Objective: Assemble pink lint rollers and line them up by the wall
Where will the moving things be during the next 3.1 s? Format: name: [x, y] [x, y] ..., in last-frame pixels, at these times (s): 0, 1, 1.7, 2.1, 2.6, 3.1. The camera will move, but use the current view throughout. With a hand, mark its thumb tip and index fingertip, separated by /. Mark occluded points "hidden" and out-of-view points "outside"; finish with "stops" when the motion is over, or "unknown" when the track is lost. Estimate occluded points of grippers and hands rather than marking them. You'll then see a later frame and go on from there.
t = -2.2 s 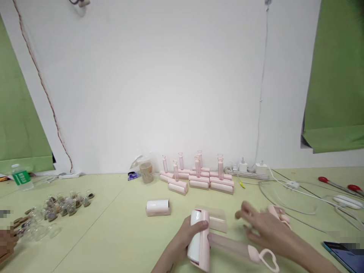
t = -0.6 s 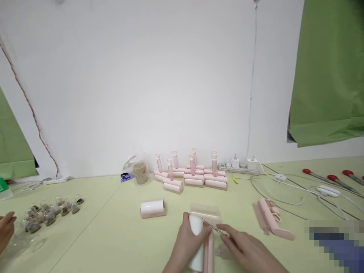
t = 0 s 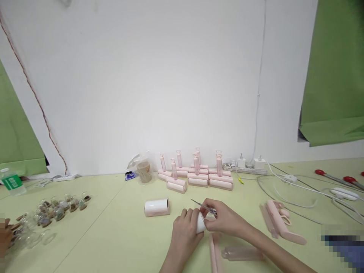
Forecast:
pink lint roller frame: [215, 254] [215, 254] [215, 254] [215, 254] [215, 254] [226, 255]
translucent handle with heart loop: [243, 253] [243, 253] [243, 253] [243, 253] [239, 245] [230, 241]
white lint roll: [198, 222] [204, 189] [213, 212] [190, 218] [158, 208] [155, 209]
clear pink roller cover: [212, 216] [212, 216] [215, 223] [193, 230] [159, 219] [156, 218]
thin metal pry tool: [205, 207] hidden [227, 178] [234, 202] [239, 242] hidden
white lint roll in clear cover: [156, 207] [156, 207] [156, 207] [156, 207] [160, 199] [158, 199]
left hand: [194, 229]/[200, 216] [208, 179]/[202, 176] [223, 230]/[218, 206] [196, 231]/[196, 215] [168, 214]/[162, 191] [213, 207]/[236, 227]
right hand: [208, 223]/[202, 217] [210, 206]/[205, 184] [222, 179]/[219, 183] [229, 205]/[225, 209] [251, 245]/[245, 248] [235, 237]/[224, 232]

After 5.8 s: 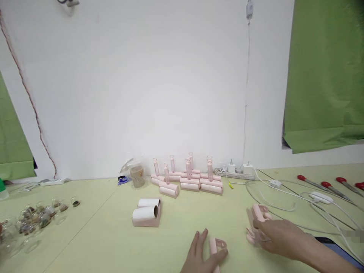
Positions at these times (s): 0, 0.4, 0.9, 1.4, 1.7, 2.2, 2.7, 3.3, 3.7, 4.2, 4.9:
pink lint roller frame: [215, 254] [236, 222] [246, 219] stops
translucent handle with heart loop: [254, 237] [251, 217] [236, 214] stops
thin metal pry tool: hidden hidden hidden hidden [226, 204] [264, 222] [212, 240] [205, 232] [219, 233] [196, 201] [203, 203]
pink lint roller frame with handle: [211, 188] [211, 188] [210, 188] [198, 227] [196, 201] [207, 250] [208, 260] [210, 263] [220, 259] stops
white lint roll: hidden hidden hidden [195, 238] [197, 208] [198, 248] [200, 255] [200, 254] [191, 240] [188, 213] [179, 211]
clear pink roller cover: hidden hidden hidden [200, 243] [199, 224] stops
left hand: outside/[222, 250] [256, 248]/[236, 207] [226, 242]/[208, 210] [199, 248]/[189, 218] [190, 229]/[178, 206] [208, 249]/[203, 231] [207, 257]/[207, 233] [211, 254]/[203, 238] [200, 241]/[193, 231] [188, 221]/[191, 209] [189, 218]/[181, 206]
right hand: [270, 240]/[257, 232] [261, 229]/[249, 225] [214, 185]/[214, 181] [204, 230]/[201, 216] [209, 201]/[210, 202] [258, 230]/[252, 219] [235, 254]/[215, 238] [233, 257]/[205, 226] [223, 239]/[213, 232] [198, 211]/[195, 208] [200, 209]/[198, 206]

